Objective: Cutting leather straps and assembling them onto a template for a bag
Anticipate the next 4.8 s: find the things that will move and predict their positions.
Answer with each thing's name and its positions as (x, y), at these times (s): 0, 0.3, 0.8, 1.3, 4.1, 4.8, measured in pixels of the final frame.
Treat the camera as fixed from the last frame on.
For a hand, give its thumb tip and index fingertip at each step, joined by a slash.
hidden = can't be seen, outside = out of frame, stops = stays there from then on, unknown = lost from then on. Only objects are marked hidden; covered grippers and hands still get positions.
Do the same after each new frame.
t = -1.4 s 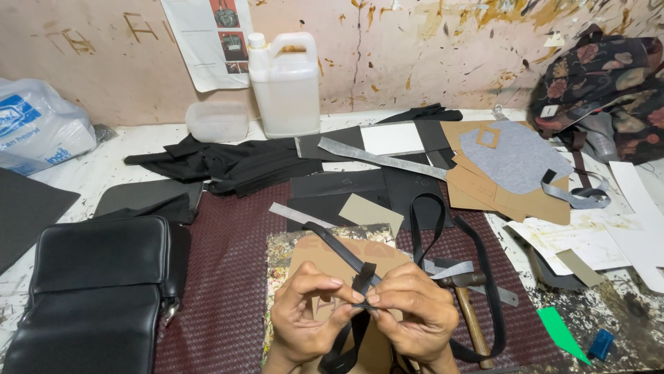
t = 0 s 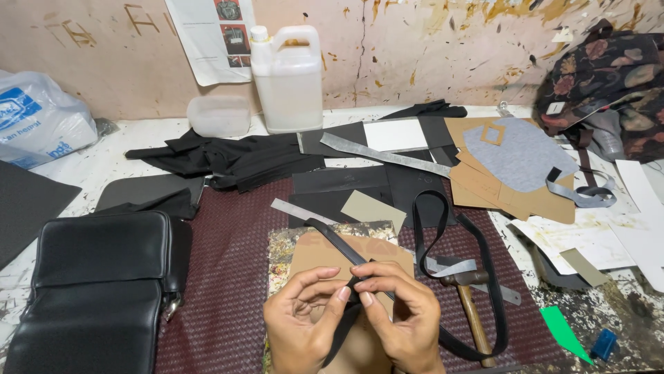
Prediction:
short black leather strap: (351, 306) (348, 306) (287, 293) (282, 190) (318, 180) (318, 180)
wide grey-backed leather strip: (384, 156) (384, 156) (384, 156) (384, 156) (502, 67) (353, 184)
rounded brown cardboard template: (472, 191) (472, 191) (472, 191) (472, 191) (483, 189) (422, 264)
rectangular brown cardboard template: (498, 190) (498, 190) (498, 190) (498, 190) (513, 197) (434, 230)
left hand: (346, 292)/(337, 273) (342, 293)/(333, 281) (198, 265)/(177, 262) (175, 147)/(176, 148) (269, 259)/(264, 243) (361, 160)/(342, 184)
right hand: (363, 291)/(358, 290) (358, 290)/(362, 271) (354, 325)/(344, 292) (377, 206)/(383, 183) (504, 50)/(525, 69) (401, 263)/(411, 172)

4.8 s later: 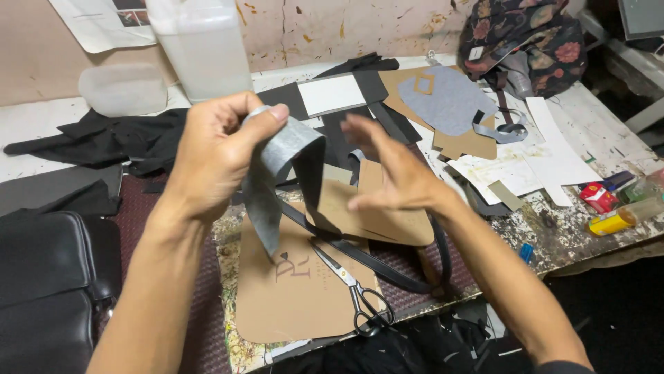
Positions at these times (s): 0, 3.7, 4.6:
wide grey-backed leather strip: (287, 145) (194, 305) (186, 312)
right hand: (348, 219)/(347, 126) (348, 275)/(341, 257) (336, 281)/(338, 271)

